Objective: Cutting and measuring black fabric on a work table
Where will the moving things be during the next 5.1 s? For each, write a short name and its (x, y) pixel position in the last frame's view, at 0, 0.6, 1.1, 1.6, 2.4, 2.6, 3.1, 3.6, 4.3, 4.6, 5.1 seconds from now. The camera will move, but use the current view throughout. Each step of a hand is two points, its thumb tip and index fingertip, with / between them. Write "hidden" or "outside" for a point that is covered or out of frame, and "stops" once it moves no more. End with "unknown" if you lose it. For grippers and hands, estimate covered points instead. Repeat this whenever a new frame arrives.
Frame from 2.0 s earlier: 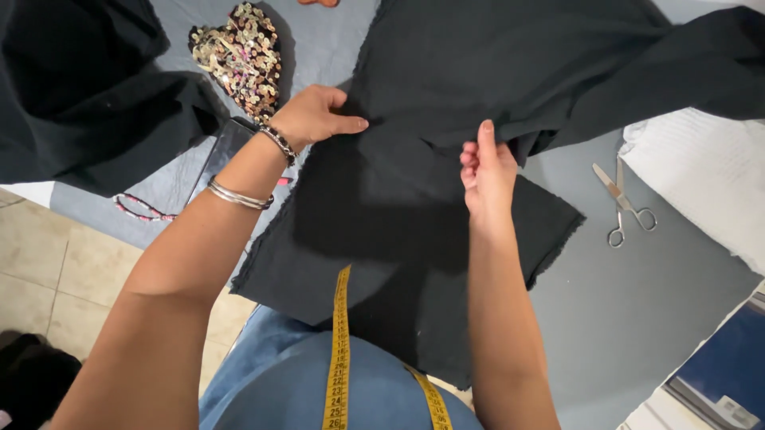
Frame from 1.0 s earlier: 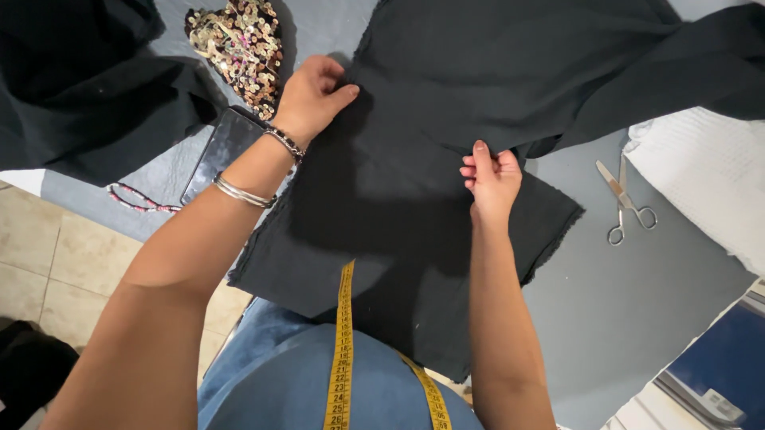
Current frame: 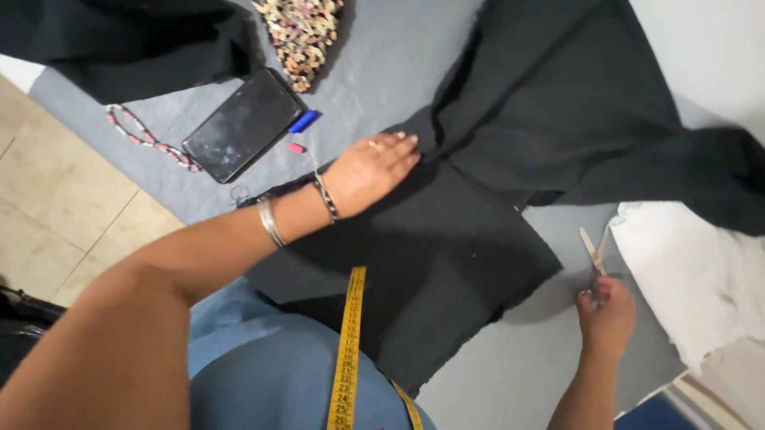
long black fabric piece: (574, 113) (564, 116) (569, 114) (585, 141) (580, 112) (588, 109) (577, 107) (570, 105) (570, 112) (586, 153) (557, 123)
square black fabric piece: (412, 257) (400, 253) (403, 245) (387, 238) (389, 242) (392, 233) (390, 240) (387, 235) (377, 221) (374, 230) (375, 229)
left hand: (404, 165)/(419, 153) (384, 131)/(387, 105) (406, 127)/(404, 109) (418, 123)/(406, 95) (390, 110)/(405, 105) (418, 123)/(395, 115) (393, 81)/(400, 79) (383, 87)/(394, 84) (393, 98)/(391, 80) (384, 101)/(386, 92) (381, 96)/(389, 102)
right hand: (586, 297)/(597, 283) (588, 297)/(596, 287) (588, 297)/(599, 283) (586, 295)/(595, 288) (436, 169)/(430, 151) (408, 150)/(420, 141) (377, 149)/(409, 118) (397, 122)/(405, 89) (604, 268)/(617, 255) (586, 294)/(598, 276) (594, 300)/(611, 284)

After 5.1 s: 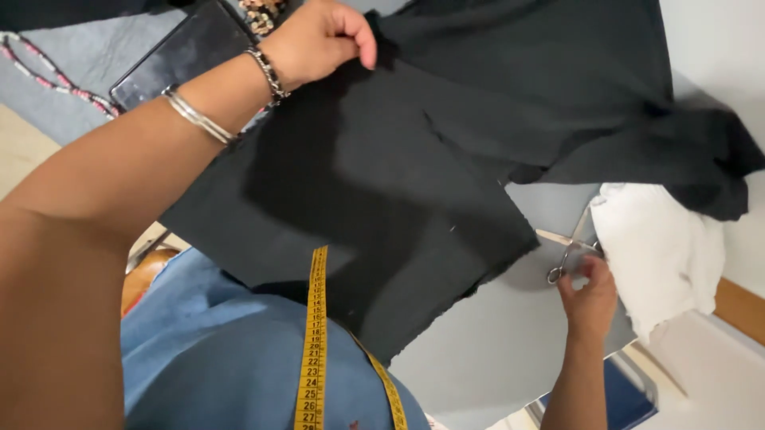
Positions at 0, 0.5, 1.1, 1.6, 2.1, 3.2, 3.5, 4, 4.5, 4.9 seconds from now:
small metal scissors: (571, 244) (574, 244) (573, 260) (575, 254) (484, 199) (470, 172) (472, 173) (457, 148) (457, 147) (449, 128)
long black fabric piece: (562, 96) (581, 111) (578, 98) (564, 75) (567, 85) (563, 76) (561, 73) (567, 72) (570, 61) (569, 62)
square black fabric piece: (353, 203) (347, 195) (349, 203) (344, 202) (336, 201) (332, 192) (330, 192) (332, 193) (326, 192) (328, 188)
left hand: (365, 47)/(375, 56) (363, 62)/(349, 59) (359, 69)/(387, 42) (364, 70)/(392, 47) (365, 76)/(398, 43) (358, 67)/(392, 34) (355, 67)/(392, 34) (358, 66)/(395, 35) (354, 65)/(395, 30) (360, 66)/(397, 26)
right hand: (566, 278)/(584, 263) (563, 277)/(582, 255) (563, 286)/(576, 267) (562, 288)/(575, 270) (494, 254)/(484, 236) (476, 213)/(481, 206) (477, 211)/(486, 205) (467, 196)/(469, 186) (468, 194)/(471, 184) (459, 181)/(466, 169)

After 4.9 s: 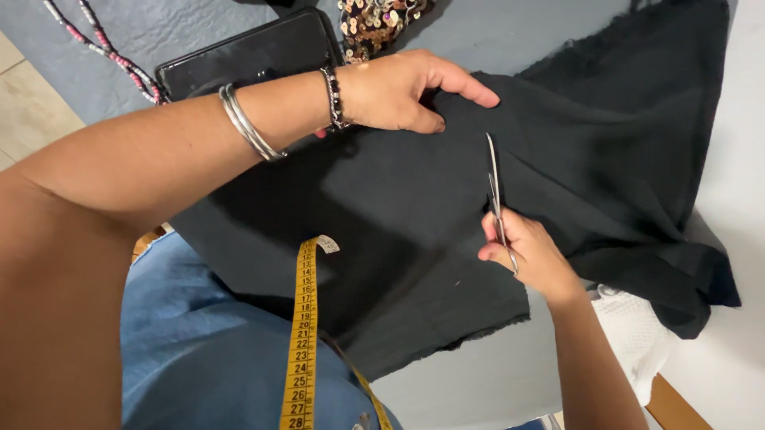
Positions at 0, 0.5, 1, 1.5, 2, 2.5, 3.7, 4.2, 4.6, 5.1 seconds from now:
small metal scissors: (497, 203) (494, 186) (492, 178) (491, 155) (506, 154) (534, 374) (544, 364) stops
square black fabric piece: (365, 233) (363, 235) (362, 233) (363, 232) (362, 241) (388, 277) (422, 284) (399, 249) (366, 326) outside
left hand: (440, 125)/(494, 101) (440, 129)/(500, 99) (440, 135)/(506, 50) (476, 103)/(434, 106) (473, 135)/(449, 133) (457, 157)/(455, 149) (464, 169)/(472, 155) unknown
right hand: (485, 251)/(497, 242) (485, 240)/(492, 232) (489, 230)/(491, 224) (484, 208)/(487, 204) (467, 212)/(497, 206) (501, 364)/(518, 370) (451, 245)/(510, 207) (496, 265)/(511, 261) (435, 401)/(454, 397) outside

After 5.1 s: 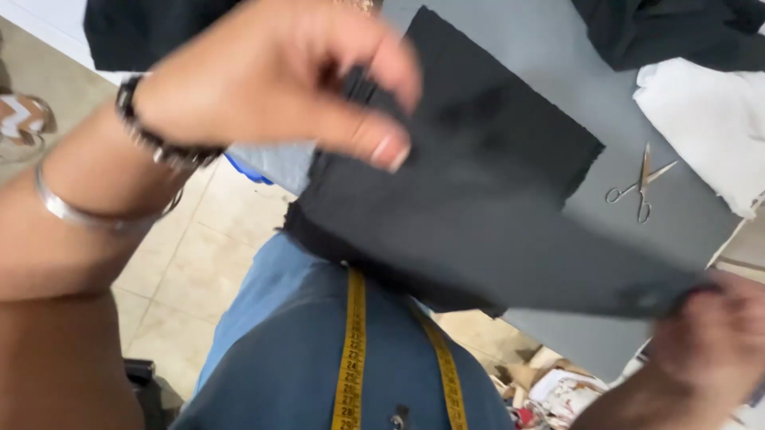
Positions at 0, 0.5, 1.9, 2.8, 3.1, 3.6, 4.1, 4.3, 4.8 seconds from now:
square black fabric piece: (478, 227) (489, 182) (458, 186) (507, 198) (465, 154) (446, 168) (448, 153) (444, 161) (467, 147)
left hand: (392, 160)/(406, 105) (385, 168)/(411, 131) (365, 150)/(362, 136) (457, 79)/(456, 29) (469, 27)/(462, 1) (437, 63)/(421, 46) (438, 35)/(432, 24) (426, 38)/(399, 29) (417, 72)/(404, 66)
right hand: (714, 302)/(699, 331) (721, 305)/(729, 304) (562, 237)/(559, 233) (763, 240)/outside (626, 136)/(634, 128) (538, 125)/(551, 117) (562, 110)/(568, 103) (543, 108)/(550, 106) (555, 113)/(566, 111)

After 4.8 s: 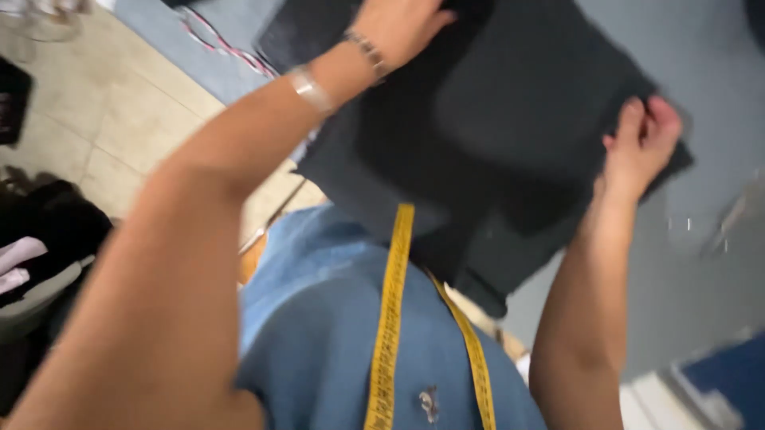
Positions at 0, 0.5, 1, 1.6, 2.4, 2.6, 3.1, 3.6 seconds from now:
square black fabric piece: (502, 125) (489, 160) (483, 162) (483, 158) (481, 151) (476, 126) stops
left hand: (449, 17)/(433, 4) (346, 199)/(363, 161) (352, 206)/(363, 204) (340, 197)/(344, 196) (324, 232)/(335, 228) (345, 211)/(366, 204) (464, 98)/(488, 40) (488, 76)/(516, 9)
right hand: (634, 106)/(651, 104) (462, 269)/(479, 263) (415, 295)/(433, 296) (408, 263)/(399, 278) (398, 284)/(395, 276) (423, 282)/(433, 269) (488, 184)/(534, 156) (696, 34)/(735, 6)

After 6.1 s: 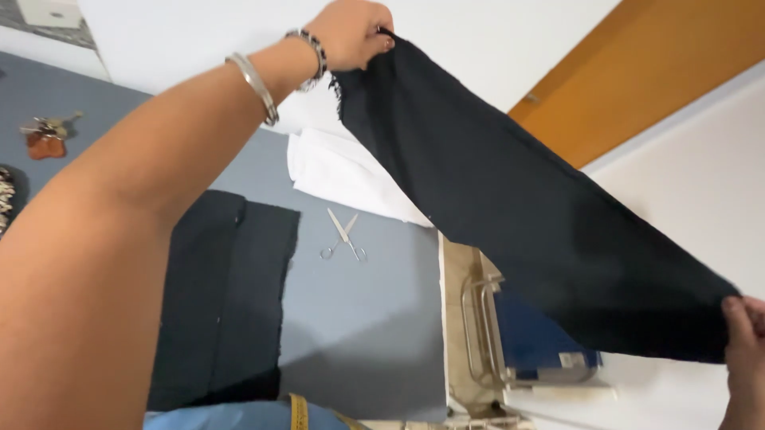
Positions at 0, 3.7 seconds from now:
long black fabric piece: (514, 209) (422, 255)
left hand: (391, 38)/(385, 42) (234, 158)/(242, 151)
right hand: (734, 302)/(737, 301) (637, 343)/(649, 311)

